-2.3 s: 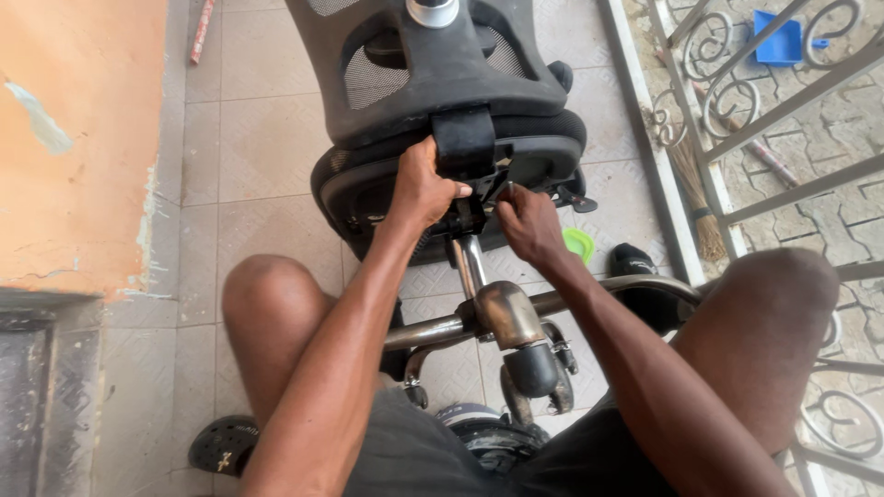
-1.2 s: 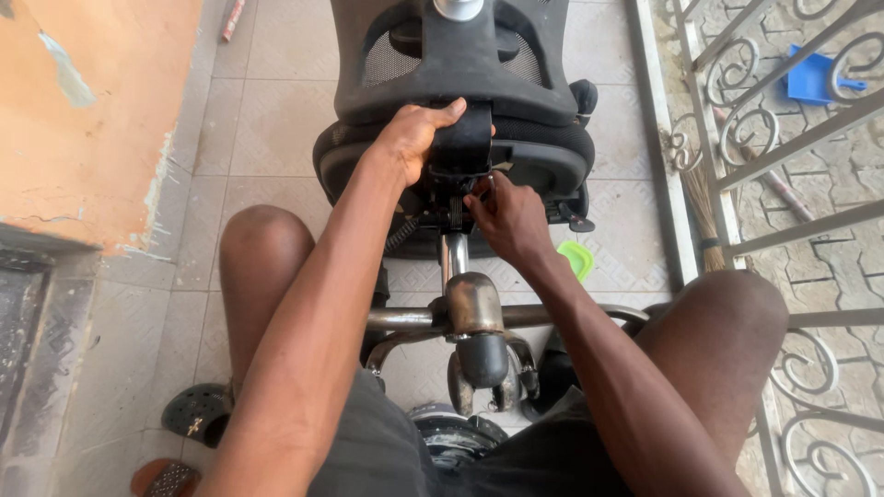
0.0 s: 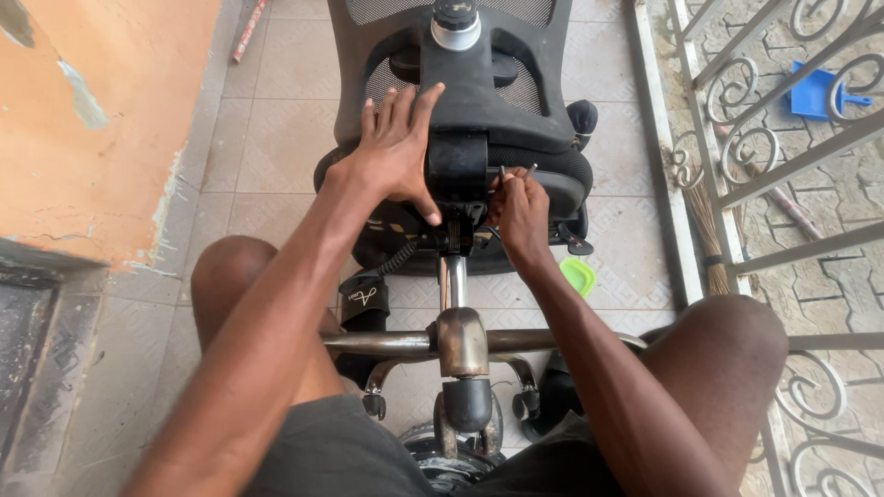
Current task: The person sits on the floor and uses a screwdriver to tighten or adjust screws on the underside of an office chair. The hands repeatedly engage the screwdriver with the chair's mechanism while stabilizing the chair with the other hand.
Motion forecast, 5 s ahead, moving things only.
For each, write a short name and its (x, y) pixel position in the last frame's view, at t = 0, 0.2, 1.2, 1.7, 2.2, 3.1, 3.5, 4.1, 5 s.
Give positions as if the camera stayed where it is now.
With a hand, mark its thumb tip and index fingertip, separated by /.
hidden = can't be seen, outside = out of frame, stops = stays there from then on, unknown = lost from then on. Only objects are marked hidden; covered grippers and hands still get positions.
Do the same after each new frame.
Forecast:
black mesh office chair: (457, 210) (459, 208) (462, 216) (465, 213) (457, 203) (453, 179) (438, 167) (428, 158) (442, 156)
small metal screwdriver tool: (525, 175) (524, 174) (513, 213) (543, 190) (531, 161) (531, 112) (489, 162) (473, 167) (449, 175)
left hand: (434, 223)/(438, 85) (409, 167)/(443, 82) (450, 224)/(458, 105) (476, 129)/(415, 59) (469, 43)/(440, 74) (462, 39)/(425, 58) (445, 40)/(418, 42) (435, 39)/(400, 71) (443, 42)/(409, 64)
right hand: (511, 173)/(498, 186) (510, 175)/(496, 192) (496, 206)/(491, 222) (528, 189)/(516, 200) (521, 154)/(509, 158) (517, 107)/(501, 119) (476, 161)/(470, 184) (451, 158)/(457, 167) (448, 169)/(452, 169)

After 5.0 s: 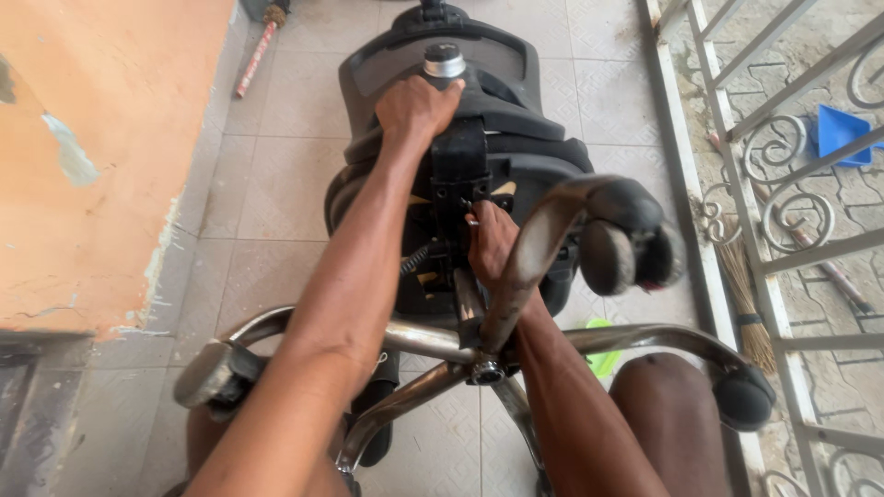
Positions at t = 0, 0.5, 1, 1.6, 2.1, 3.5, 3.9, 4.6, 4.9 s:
small metal screwdriver tool: (472, 220) (496, 208) (495, 200) (496, 195) (511, 190) (520, 185) (521, 188) (523, 190) (523, 182)
right hand: (472, 214)/(475, 213) (488, 206)/(497, 212) (493, 200)/(493, 208) (489, 189)/(504, 210) (489, 189)/(477, 209) (486, 187)/(494, 213) (499, 183)/(479, 198) (502, 183)/(486, 200) (491, 186)/(491, 207)

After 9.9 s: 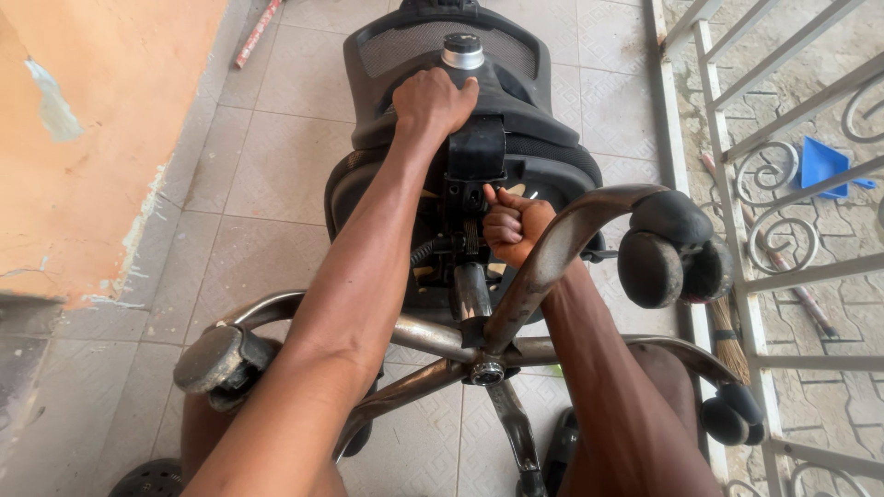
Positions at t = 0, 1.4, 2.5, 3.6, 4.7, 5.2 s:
black mesh office chair: (472, 193) (469, 192) (473, 221) (478, 206) (472, 219) (472, 217)
small metal screwdriver tool: (532, 197) (498, 220) (489, 232) (524, 147) (494, 229) (496, 220)
left hand: (472, 82)/(445, 104) (471, 79)/(443, 104) (488, 93)/(452, 115) (464, 124)/(479, 150) (466, 145)/(449, 181) (463, 145)/(456, 179)
right hand: (502, 186)/(491, 187) (500, 222)/(492, 233) (494, 233)/(496, 247) (523, 139)/(514, 156) (496, 224)/(482, 239) (498, 230)/(494, 229)

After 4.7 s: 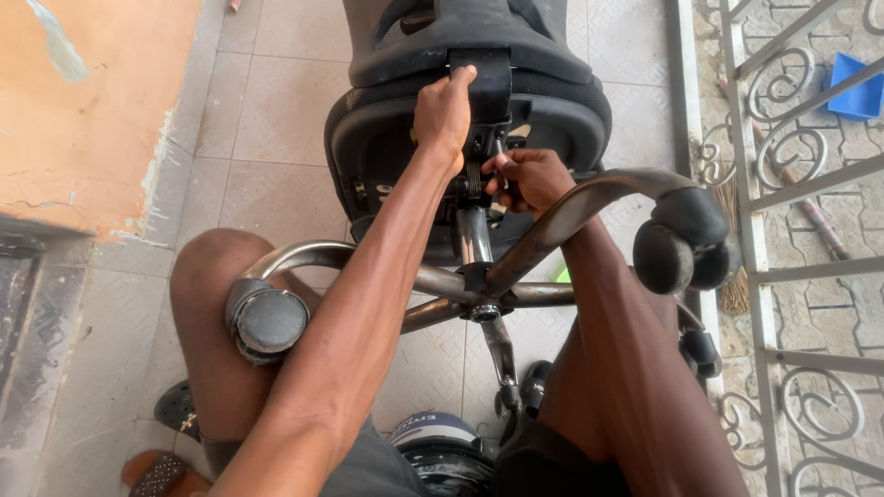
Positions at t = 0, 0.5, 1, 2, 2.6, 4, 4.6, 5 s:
black mesh office chair: (478, 149) (478, 147) (479, 145) (483, 154) (479, 167) (481, 164) stops
small metal screwdriver tool: (500, 159) (502, 147) (503, 150) (512, 144) (506, 164) (499, 186) (500, 184) (499, 172)
left hand: (470, 69)/(453, 109) (466, 69)/(460, 106) (468, 71)/(463, 108) (471, 71)/(479, 83) (469, 85)/(476, 99) (505, 320)/(526, 303) (467, 88)/(463, 86) (478, 77)/(490, 104)
right hand: (502, 153)/(489, 169) (504, 159)/(500, 156) (501, 154)/(495, 169) (519, 166)/(527, 161) (504, 164)/(495, 183) (498, 193)/(508, 207) (498, 188)/(506, 198) (501, 175)/(503, 187)

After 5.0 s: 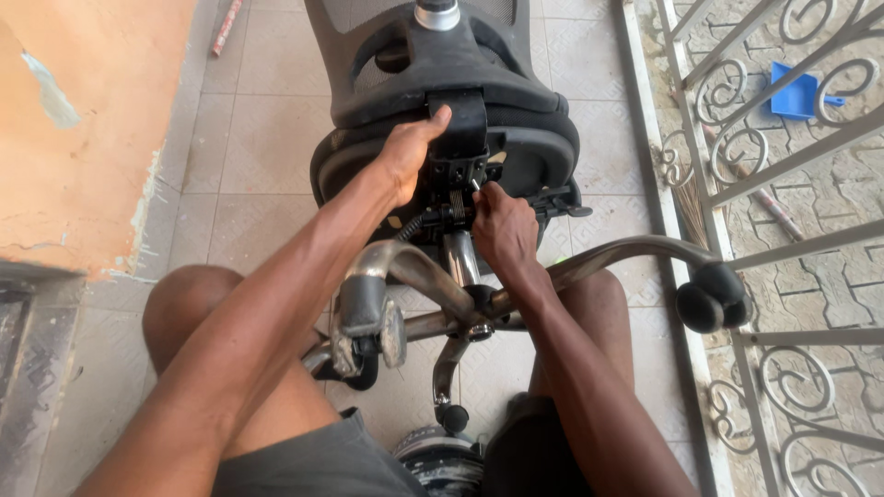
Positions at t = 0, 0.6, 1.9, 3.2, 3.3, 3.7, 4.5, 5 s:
small metal screwdriver tool: (477, 188) (478, 181) (480, 181) (483, 183) (479, 181) (477, 190) (522, 94) (493, 86)
left hand: (447, 104)/(462, 127) (447, 104)/(467, 129) (445, 98)/(448, 131) (445, 111)/(453, 142) (444, 114)/(459, 137) (440, 121)/(457, 144) (446, 127)/(414, 151) (445, 124)/(413, 136)
right hand: (479, 191)/(481, 201) (477, 182)/(476, 200) (484, 171)/(463, 186) (480, 180)/(477, 205) (476, 187)/(484, 203) (473, 200)/(481, 210) (524, 93)/(511, 111) (505, 94)/(488, 111)

